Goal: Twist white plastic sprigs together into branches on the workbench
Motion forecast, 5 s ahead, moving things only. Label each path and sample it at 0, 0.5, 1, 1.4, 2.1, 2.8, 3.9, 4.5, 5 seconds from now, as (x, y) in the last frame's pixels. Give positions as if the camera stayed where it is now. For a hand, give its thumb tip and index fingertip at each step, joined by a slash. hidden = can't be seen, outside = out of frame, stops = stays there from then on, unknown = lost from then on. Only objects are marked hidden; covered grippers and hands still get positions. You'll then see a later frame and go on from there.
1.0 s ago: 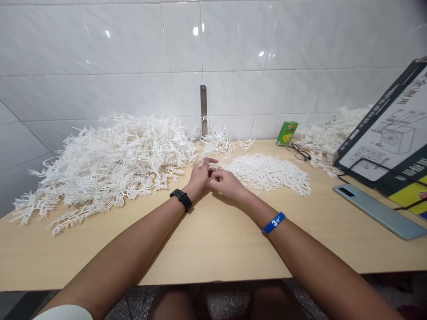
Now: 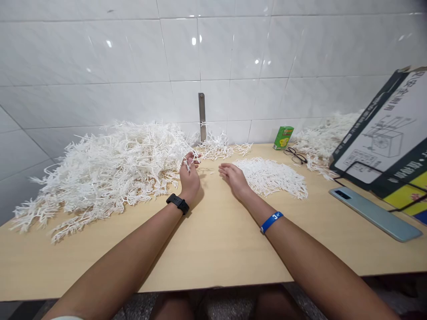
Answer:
white plastic sprig bunch: (191, 161) (194, 165) (214, 172) (220, 172) (217, 173) (214, 171) (210, 173) stops
left hand: (192, 157)/(196, 153) (202, 162)/(204, 152) (212, 180)/(214, 177) (222, 179)/(219, 167) (212, 168)/(211, 168) (217, 170)/(218, 174) (212, 165)/(214, 170) (208, 164)/(212, 166) (213, 167)/(215, 171)

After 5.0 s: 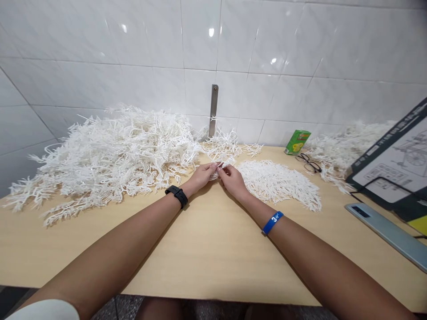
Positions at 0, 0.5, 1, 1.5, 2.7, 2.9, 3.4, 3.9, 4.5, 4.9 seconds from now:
white plastic sprig bunch: (216, 172) (212, 173) (206, 166) (213, 170) (217, 169) (213, 171) (212, 167) (215, 171) (212, 167) (215, 169)
left hand: (220, 165)/(222, 169) (215, 161)/(218, 166) (205, 158)/(207, 164) (213, 159)/(215, 166) (221, 163)/(222, 174) (218, 163)/(221, 171) (210, 158)/(218, 164) unknown
right hand: (218, 168)/(219, 175) (214, 174)/(216, 183) (211, 178)/(216, 188) (218, 170)/(216, 175) (220, 167)/(219, 175) (216, 172)/(219, 182) (213, 172)/(215, 190) (216, 170)/(221, 182) (209, 180)/(218, 195) (214, 170)/(216, 180)

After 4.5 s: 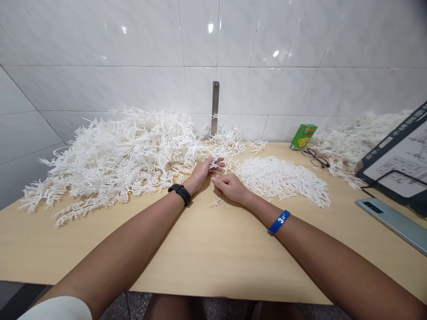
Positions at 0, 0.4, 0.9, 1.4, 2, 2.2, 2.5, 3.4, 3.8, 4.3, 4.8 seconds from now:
left hand: (215, 156)/(223, 161) (224, 163)/(227, 170) (216, 157)/(219, 166) (221, 161)/(230, 163) (216, 157)/(220, 168) (213, 155)/(222, 163) (220, 159)/(229, 164) unknown
right hand: (212, 178)/(222, 193) (218, 168)/(220, 178) (219, 176)/(227, 184) (221, 166)/(224, 179) (214, 175)/(223, 184) (213, 179)/(222, 191) (218, 168)/(219, 177) (216, 173)/(225, 184) (213, 178)/(224, 191) (213, 176)/(216, 191) (220, 180)/(211, 181)

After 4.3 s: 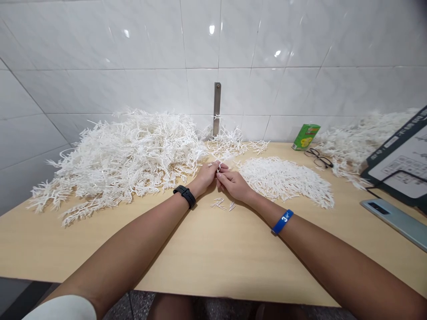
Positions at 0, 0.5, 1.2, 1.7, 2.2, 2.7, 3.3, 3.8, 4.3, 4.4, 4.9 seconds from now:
white plastic sprig bunch: (218, 167) (213, 163) (223, 169) (231, 168) (221, 169) (223, 173) (213, 166) (207, 164) (216, 166) (220, 169) (220, 169)
left hand: (221, 160)/(226, 167) (215, 159)/(218, 159) (216, 154)/(221, 157) (228, 165)/(228, 162) (217, 159)/(225, 159) (227, 161)/(227, 166) (214, 155)/(212, 162) (211, 155)/(208, 160) (221, 166)/(220, 164) (225, 167)/(223, 167) (225, 164)/(224, 171)
right hand: (216, 177)/(219, 192) (223, 181)/(214, 182) (229, 166)/(228, 173) (233, 162)/(231, 168) (228, 167)/(224, 169) (225, 170)/(226, 173) (239, 165)/(234, 164) (235, 172)/(230, 171) (226, 168)/(221, 163) (225, 167)/(220, 164) (224, 170)/(225, 175)

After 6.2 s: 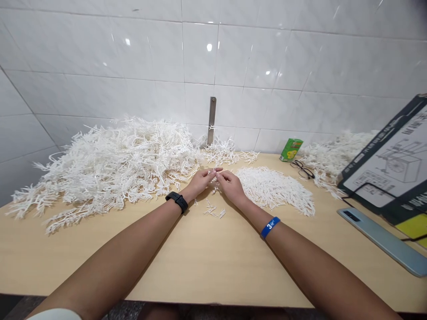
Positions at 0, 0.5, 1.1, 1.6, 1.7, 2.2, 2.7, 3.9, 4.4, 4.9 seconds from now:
left hand: (219, 173)/(223, 173) (211, 166)/(212, 171) (218, 171)/(223, 173) (216, 170)/(218, 175) (214, 169)/(216, 174) (214, 166)/(219, 168) (219, 170)/(222, 173) (217, 169)/(220, 174) (209, 164)/(212, 169) (217, 169)/(222, 173)
right hand: (217, 175)/(216, 181) (216, 180)/(220, 188) (216, 175)/(215, 180) (216, 178)/(219, 186) (217, 179)/(219, 186) (215, 177)/(214, 185) (215, 178)/(218, 186) (216, 181)/(217, 186) (211, 187)/(215, 197) (214, 181)/(212, 184)

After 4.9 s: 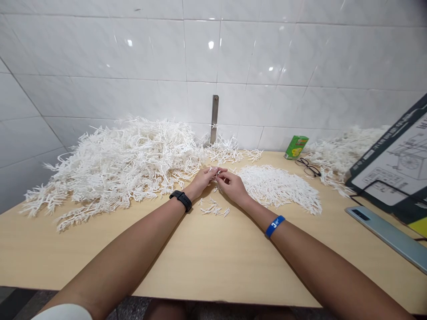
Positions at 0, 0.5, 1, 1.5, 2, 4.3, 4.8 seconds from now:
white plastic sprig bunch: (216, 176) (215, 176) (205, 170) (213, 172) (215, 175) hidden hidden
left hand: (220, 168)/(226, 171) (220, 167)/(223, 173) (207, 162)/(210, 168) (214, 164)/(222, 164) (217, 166)/(227, 167) unknown
right hand: (217, 179)/(216, 182) (216, 179)/(217, 185) (213, 189)/(216, 196) (217, 179)/(213, 178) (213, 180)/(212, 177) (203, 189)/(200, 186) (202, 190)/(201, 189)

